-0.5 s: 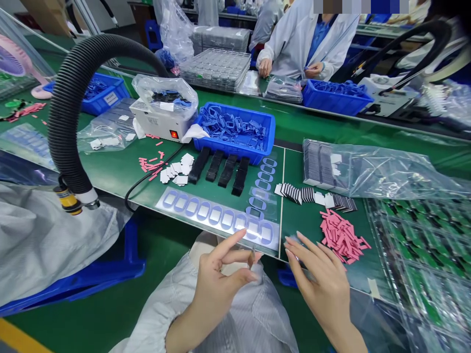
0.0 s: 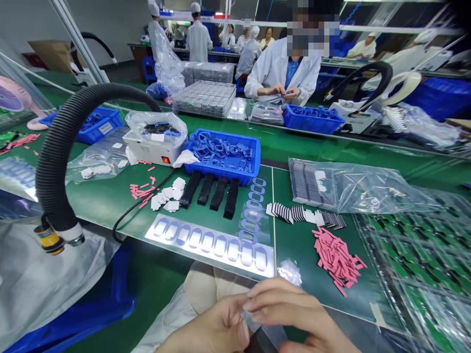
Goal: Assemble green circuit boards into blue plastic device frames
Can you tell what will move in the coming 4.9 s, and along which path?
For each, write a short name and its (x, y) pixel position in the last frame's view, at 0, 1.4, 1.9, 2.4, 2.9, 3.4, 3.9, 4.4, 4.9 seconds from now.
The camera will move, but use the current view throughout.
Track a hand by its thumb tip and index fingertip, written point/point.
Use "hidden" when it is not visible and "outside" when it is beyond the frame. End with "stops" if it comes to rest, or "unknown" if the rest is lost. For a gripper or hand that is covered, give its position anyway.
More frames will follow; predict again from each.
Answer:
dark glass LCD panel: (261, 339) (290, 253) (299, 268) (272, 304) (260, 308) (255, 312) (233, 316) (232, 323) (248, 346)
blue plastic device frame: hidden hidden (269, 275) (270, 305) (260, 309) (255, 312) (233, 317) (232, 324) (248, 346)
white backlight plate: hidden hidden hidden hidden hidden hidden hidden (314, 217) (259, 307)
left hand: (249, 329)/(288, 314) (255, 169)/(260, 150) (274, 296)/(263, 232) (275, 329)/(257, 259) (275, 347)/(247, 266) (258, 336)/(253, 283) (226, 322)/(235, 292) (223, 329)/(235, 294) (238, 337)/(264, 327)
right hand: outside/(252, 327) (295, 259)/(291, 250) (305, 277)/(298, 260) (284, 315)/(279, 287) (276, 320)/(271, 283) (264, 333)/(258, 298) (310, 219)/(309, 203) (304, 219)/(302, 205) (263, 323)/(248, 287)

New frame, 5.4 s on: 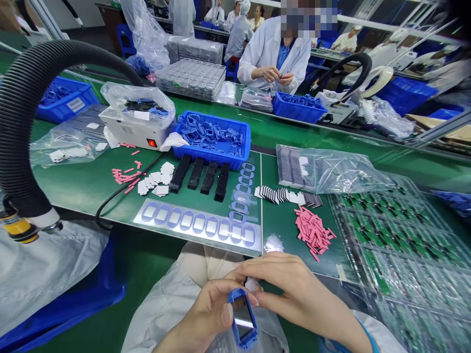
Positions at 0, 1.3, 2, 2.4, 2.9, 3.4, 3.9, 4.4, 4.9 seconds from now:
dark glass LCD panel: (242, 318) hidden outside (92, 253) (31, 284) (111, 279) (168, 294) (200, 300) hidden
blue plastic device frame: (242, 319) hidden outside (92, 253) (31, 284) (111, 279) (168, 295) (200, 301) (209, 301)
white backlight plate: (251, 285) (219, 287) (70, 250) (105, 243) (72, 258) (140, 271) (216, 274) (254, 301) (219, 301)
right hand: (249, 293)/(235, 273) (227, 287)/(204, 286) (66, 252)/(59, 253) (99, 245)/(94, 245) (70, 256)/(64, 257) (141, 274)/(138, 264) (224, 268)/(208, 276) (265, 314)/(255, 286) (231, 307)/(222, 301)

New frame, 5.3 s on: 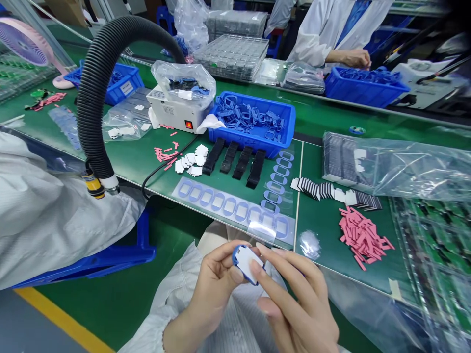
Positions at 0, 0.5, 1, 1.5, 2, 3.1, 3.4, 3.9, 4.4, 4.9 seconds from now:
blue plastic device frame: (247, 265) (258, 267) (254, 270) (267, 277) (266, 279) (266, 272) (262, 272) (258, 274) (264, 271) (261, 263)
white backlight plate: (248, 263) (257, 266) (254, 269) (267, 275) (266, 277) (266, 271) (262, 272) (259, 274) hidden hidden
pink connector strip: hidden hidden hidden (290, 289) (291, 289) (279, 285) (278, 281) (274, 281) (266, 272) hidden
left hand: (246, 271)/(249, 246) (248, 262)/(257, 251) (247, 262)/(254, 251) (258, 268)/(271, 258) (257, 266)/(271, 259) (260, 272)/(266, 253) (257, 276)/(260, 252) (250, 279)/(255, 252) (256, 287)/(269, 280) (255, 269)/(267, 255)
right hand: (266, 297)/(251, 268) (335, 242)/(338, 243) (360, 236)/(358, 240) (305, 284)/(294, 286) (305, 281)/(294, 286) (281, 300)/(281, 275) (269, 290)/(276, 264) (264, 292)/(270, 262) (265, 284)/(264, 271) (272, 270)/(276, 248)

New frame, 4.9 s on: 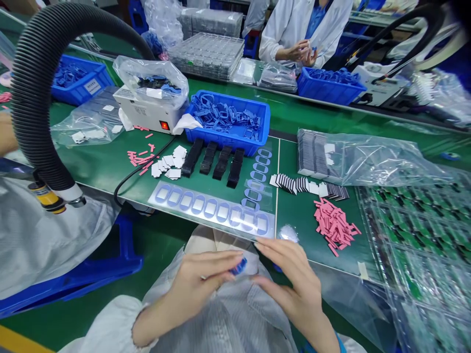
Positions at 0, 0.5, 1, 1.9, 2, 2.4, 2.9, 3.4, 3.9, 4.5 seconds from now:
dark glass LCD panel: hidden (227, 249) hidden hidden hidden hidden (153, 274) (58, 275) (103, 242) (122, 235)
blue plastic device frame: (238, 266) (227, 248) (228, 258) (233, 247) (240, 238) (222, 245) (153, 274) (58, 275) (103, 242) (122, 235)
blue-rimmed oval lens cover: hidden hidden (244, 228) (288, 207) (298, 219) (277, 234) (205, 258) (94, 222) (115, 217) (137, 250)
short clear sheet of lens covers: (257, 179) (256, 189) (254, 192) (251, 183) stops
left hand: (233, 273)/(244, 257) (224, 242)/(230, 236) (227, 254)/(232, 247) (237, 249)/(238, 238) (242, 242)/(242, 230) (224, 242)/(227, 232) (140, 269)/(156, 258) (67, 270)/(54, 261) (101, 240)/(103, 230) (119, 231)/(122, 224)
right hand: (251, 271)/(253, 248) (254, 267)/(246, 266) (245, 235)/(244, 218) (286, 219)/(281, 202) (296, 225)/(290, 206) (274, 242)/(270, 223) (209, 267)/(189, 252) (96, 218)/(87, 222) (112, 216)/(107, 218) (137, 244)/(133, 248)

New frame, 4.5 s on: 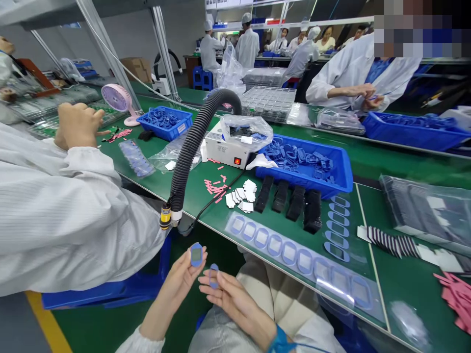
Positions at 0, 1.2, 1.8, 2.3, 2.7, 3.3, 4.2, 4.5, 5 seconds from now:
dark glass LCD panel: (197, 255) (321, 300) hidden hidden hidden hidden hidden hidden hidden
blue plastic device frame: (197, 255) (322, 302) (348, 320) (368, 337) (378, 331) outside outside outside outside
blue-rimmed oval lens cover: (214, 277) outside (367, 332) (383, 347) (386, 333) hidden hidden hidden outside
left hand: (194, 250)/(198, 244) (300, 287)/(321, 283) (357, 333)/(341, 300) outside/(363, 324) outside/(382, 319) outside (348, 337)/outside (363, 350)/outside outside
right hand: (217, 270)/(206, 272) outside/(427, 330) (362, 344)/(371, 306) outside/(383, 318) (358, 334)/(368, 304) outside/(377, 338) outside/(377, 332) (379, 351)/(381, 337) outside

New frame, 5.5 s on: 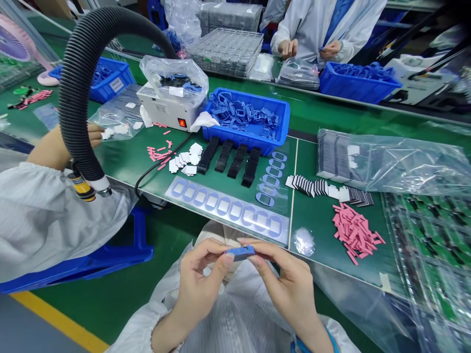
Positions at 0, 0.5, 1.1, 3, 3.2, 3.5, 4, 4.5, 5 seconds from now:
blue plastic device frame: (240, 252) (242, 262) (263, 262) hidden hidden (278, 279) (274, 269) (261, 255) (264, 259)
white backlight plate: hidden hidden (263, 261) hidden hidden (278, 278) (276, 269) (265, 257) hidden
pink connector strip: hidden hidden (252, 266) hidden hidden (283, 296) (281, 284) hidden hidden
green circuit board: hidden hidden hidden hidden (345, 276) (310, 276) (293, 256) (282, 263) (273, 263)
left hand: (233, 253)/(235, 257) (239, 267)/(242, 261) (262, 278)/(257, 240) unknown
right hand: (247, 257)/(244, 250) (250, 264)/(247, 259) (268, 263)/(267, 249) (426, 270)/(413, 270) (349, 294)/(355, 290) (318, 292)/(321, 294) (300, 266)/(293, 244) (286, 279)/(282, 253) (281, 278)/(277, 254)

